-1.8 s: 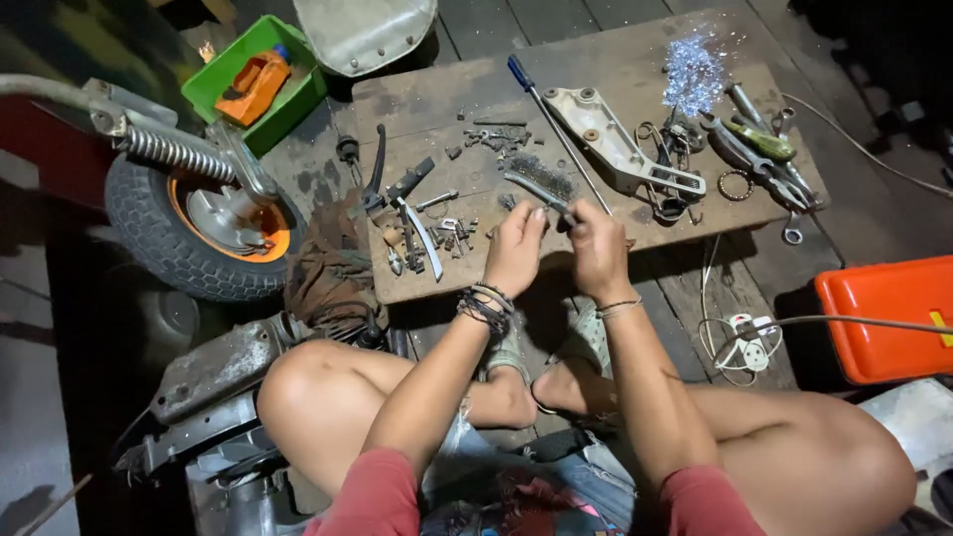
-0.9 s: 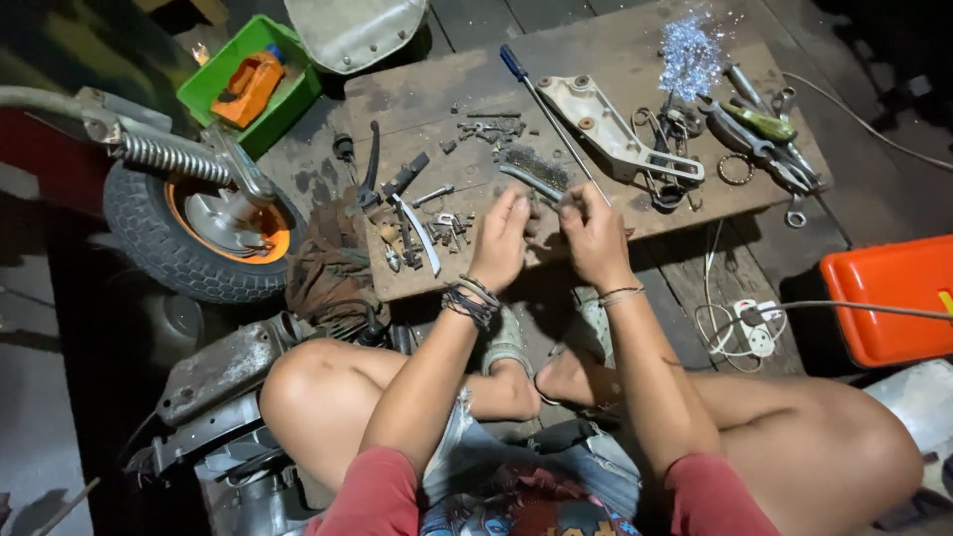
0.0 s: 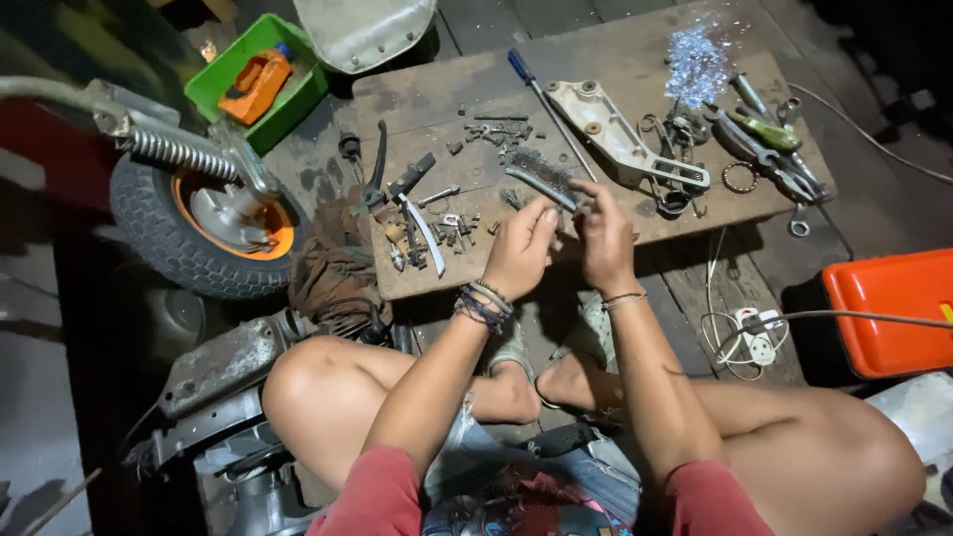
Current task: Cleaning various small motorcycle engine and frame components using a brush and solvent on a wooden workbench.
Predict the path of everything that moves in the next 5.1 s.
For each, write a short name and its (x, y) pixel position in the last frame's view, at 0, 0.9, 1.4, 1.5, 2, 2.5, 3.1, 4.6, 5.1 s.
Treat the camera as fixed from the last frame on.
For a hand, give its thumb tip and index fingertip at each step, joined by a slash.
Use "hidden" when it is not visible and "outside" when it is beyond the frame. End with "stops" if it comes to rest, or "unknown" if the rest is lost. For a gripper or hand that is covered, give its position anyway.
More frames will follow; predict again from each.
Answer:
small metal bolt: (564, 226) (559, 222) (555, 215) (557, 218) (555, 220) (549, 219) (547, 213) (555, 214) (559, 216)
left hand: (547, 210)/(563, 212) (540, 210)/(555, 219) (539, 215)/(554, 224) (541, 212)/(557, 227) (537, 212)/(552, 216) (533, 209)/(546, 222) (536, 215)/(548, 223) stops
right hand: (588, 214)/(569, 182) (588, 224)/(559, 188) (569, 230)/(545, 192) (574, 218)/(550, 188) (574, 212)/(552, 188) (572, 210)/(555, 192) (551, 221)/(532, 189) (573, 217)/(555, 194) (577, 220)/(558, 191)

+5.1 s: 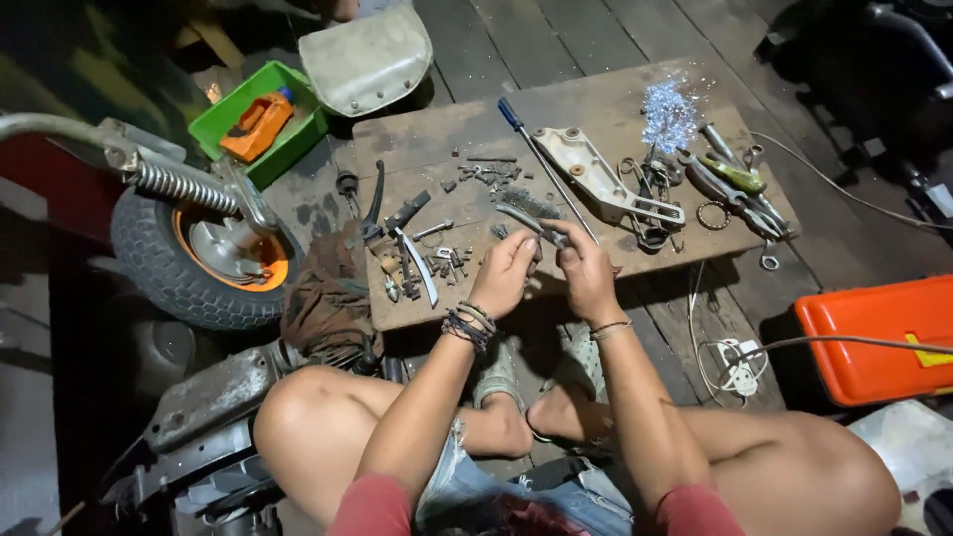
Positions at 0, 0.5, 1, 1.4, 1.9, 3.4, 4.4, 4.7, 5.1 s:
right hand: (562, 251)/(544, 225) (566, 254)/(539, 225) (557, 254)/(531, 227) (558, 256)/(530, 227) (560, 247)/(543, 230) (557, 244)/(537, 226) (544, 251)/(544, 238) (541, 254)/(541, 241) (542, 249)/(543, 248)

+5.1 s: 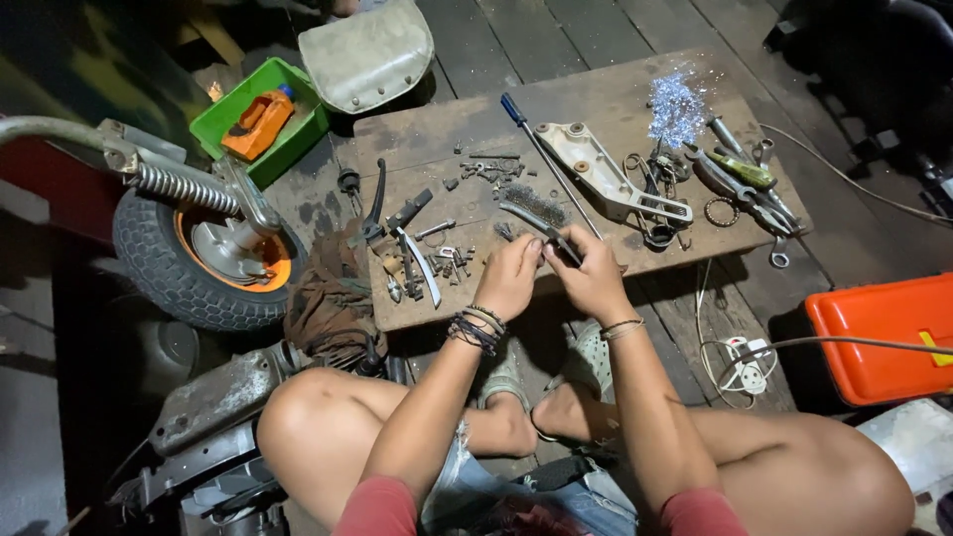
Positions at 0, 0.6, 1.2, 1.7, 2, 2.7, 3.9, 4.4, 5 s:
left hand: (534, 241)/(539, 264) (538, 255)/(545, 264) (542, 249)/(548, 266) (542, 243)/(551, 264) (535, 245)/(546, 263) (537, 241)/(551, 252) (528, 236)/(546, 233) (532, 235)/(543, 255) (536, 237)/(549, 253)
right hand: (548, 251)/(548, 250) (545, 252)/(549, 248) (555, 257)/(536, 224) (562, 251)/(548, 220) (549, 254)/(538, 223) (573, 242)/(558, 217) (570, 240)/(550, 220) (564, 245)/(546, 217) (563, 243)/(548, 224)

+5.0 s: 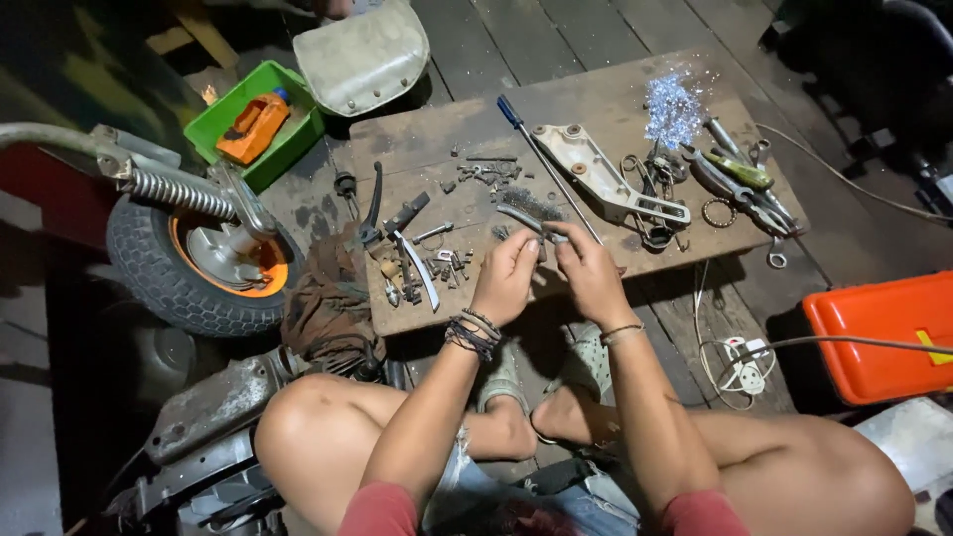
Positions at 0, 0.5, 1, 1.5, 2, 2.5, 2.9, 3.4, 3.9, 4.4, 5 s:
left hand: (532, 241)/(545, 257) (530, 241)/(543, 256) (529, 244)/(546, 251) (530, 242)/(544, 259) (531, 241)/(546, 256) (529, 245)/(548, 237) (530, 247)/(544, 257) (531, 246)/(552, 239) (529, 248)/(546, 254) stops
right hand: (559, 247)/(545, 227) (558, 255)/(540, 226) (555, 254)/(533, 231) (559, 253)/(541, 230) (571, 254)/(548, 219) (561, 258)/(531, 225) (557, 256)/(528, 224) (559, 252)/(538, 226) (572, 254)/(548, 220) (552, 273)/(543, 216) (553, 252)/(537, 221)

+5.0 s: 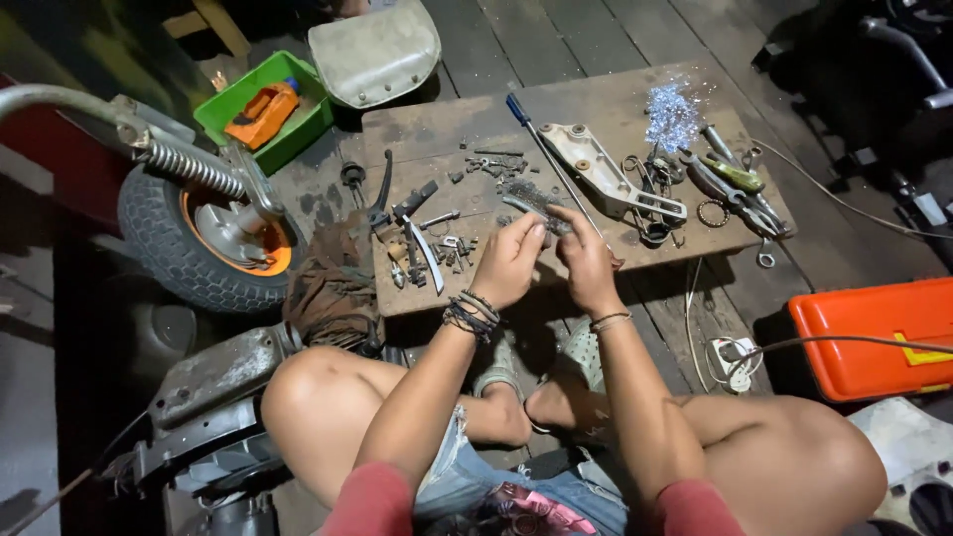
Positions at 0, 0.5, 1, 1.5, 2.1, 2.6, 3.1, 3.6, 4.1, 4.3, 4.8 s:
small metal bolt: (551, 229) (555, 228) (569, 238) (559, 229) (517, 232) (523, 236) stops
left hand: (536, 225)/(550, 241) (537, 220)/(548, 238) (556, 238)/(566, 244) (546, 227)/(556, 242) (506, 229)/(516, 241) (510, 232)/(520, 248) (513, 233)/(519, 248) (520, 238)/(526, 259) (511, 238)/(517, 256) stops
right hand: (562, 235)/(546, 208) (577, 236)/(561, 208) (575, 252)/(558, 215) (564, 234)/(556, 212) (529, 253)/(518, 217) (535, 244)/(524, 221) (540, 253)/(526, 223) (541, 244)/(529, 229) (542, 245)/(530, 224) (533, 253)/(527, 234) (536, 253)/(520, 227)

